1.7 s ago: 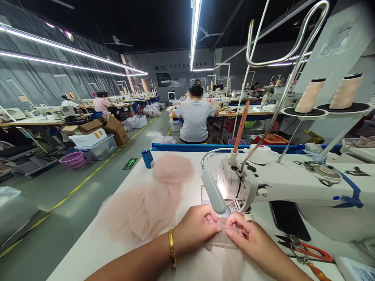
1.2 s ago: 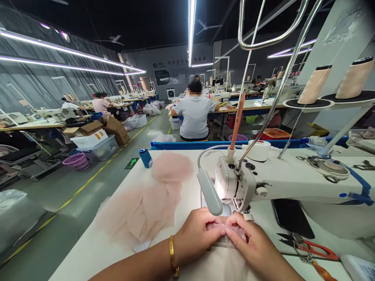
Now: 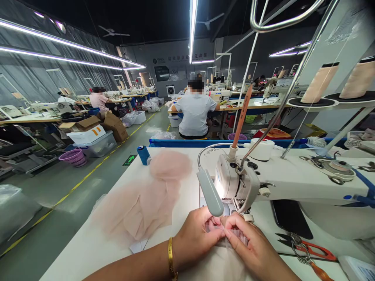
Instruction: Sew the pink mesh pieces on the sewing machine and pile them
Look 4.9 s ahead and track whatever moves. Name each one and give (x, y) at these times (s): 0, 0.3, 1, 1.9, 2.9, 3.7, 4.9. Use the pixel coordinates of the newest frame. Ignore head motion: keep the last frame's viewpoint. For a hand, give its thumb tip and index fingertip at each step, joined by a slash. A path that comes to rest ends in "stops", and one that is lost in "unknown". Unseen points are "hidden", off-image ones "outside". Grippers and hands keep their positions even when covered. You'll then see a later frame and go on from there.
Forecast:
left hand: (224, 234)/(219, 228) (222, 231)/(219, 227) (227, 230)/(220, 231) (224, 231)/(220, 232) (225, 237)/(218, 234) (224, 238)/(221, 237) (223, 232)/(220, 234)
right hand: (226, 227)/(229, 239) (227, 226)/(223, 226) (229, 224)/(227, 231) (231, 227)/(229, 235) (231, 229)/(230, 237) (231, 231)/(231, 241) (229, 229)/(228, 234)

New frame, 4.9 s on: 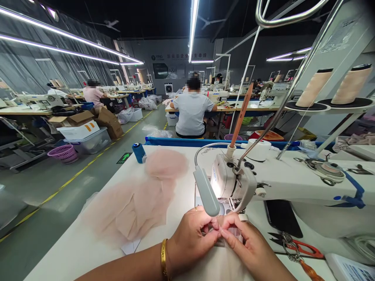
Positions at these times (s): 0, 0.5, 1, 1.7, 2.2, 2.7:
pink mesh piece: (220, 247) (223, 241) (228, 244) (225, 245) (223, 242) (221, 239)
left hand: (217, 232)/(215, 234) (217, 228)/(214, 233) (220, 232)/(222, 224) (223, 232)/(218, 236) unknown
right hand: (223, 230)/(222, 234) (224, 225)/(221, 226) (223, 221)/(221, 225) (223, 224)/(223, 232) unknown

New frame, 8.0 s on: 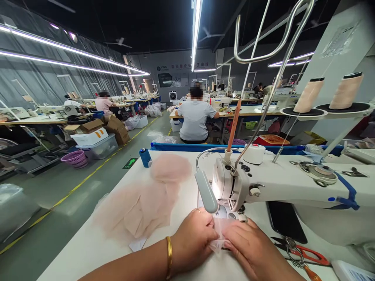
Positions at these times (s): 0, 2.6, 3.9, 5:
pink mesh piece: (219, 236) (213, 211) (223, 220) (221, 229)
right hand: (226, 240)/(229, 249) (217, 214)/(217, 208) (231, 220)/(223, 216) (233, 233)/(223, 231)

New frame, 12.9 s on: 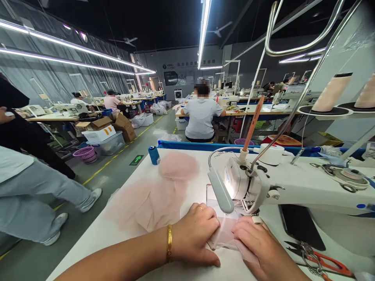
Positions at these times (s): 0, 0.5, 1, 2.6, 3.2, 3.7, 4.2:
pink mesh piece: (227, 234) (230, 232) (236, 217) (229, 227) (231, 238) (232, 237) (229, 232)
left hand: (218, 267)/(212, 234) (226, 255)/(219, 228) (223, 214)/(223, 218) (219, 221)/(232, 224) (227, 234)/(225, 235) (227, 231)/(226, 230) (225, 229)/(227, 230)
right hand: (239, 241)/(233, 242) (238, 236)/(231, 236) (240, 215)/(233, 212) (232, 235)/(247, 241) (237, 239)/(230, 228) (239, 234)/(232, 224) (235, 248)/(231, 229)

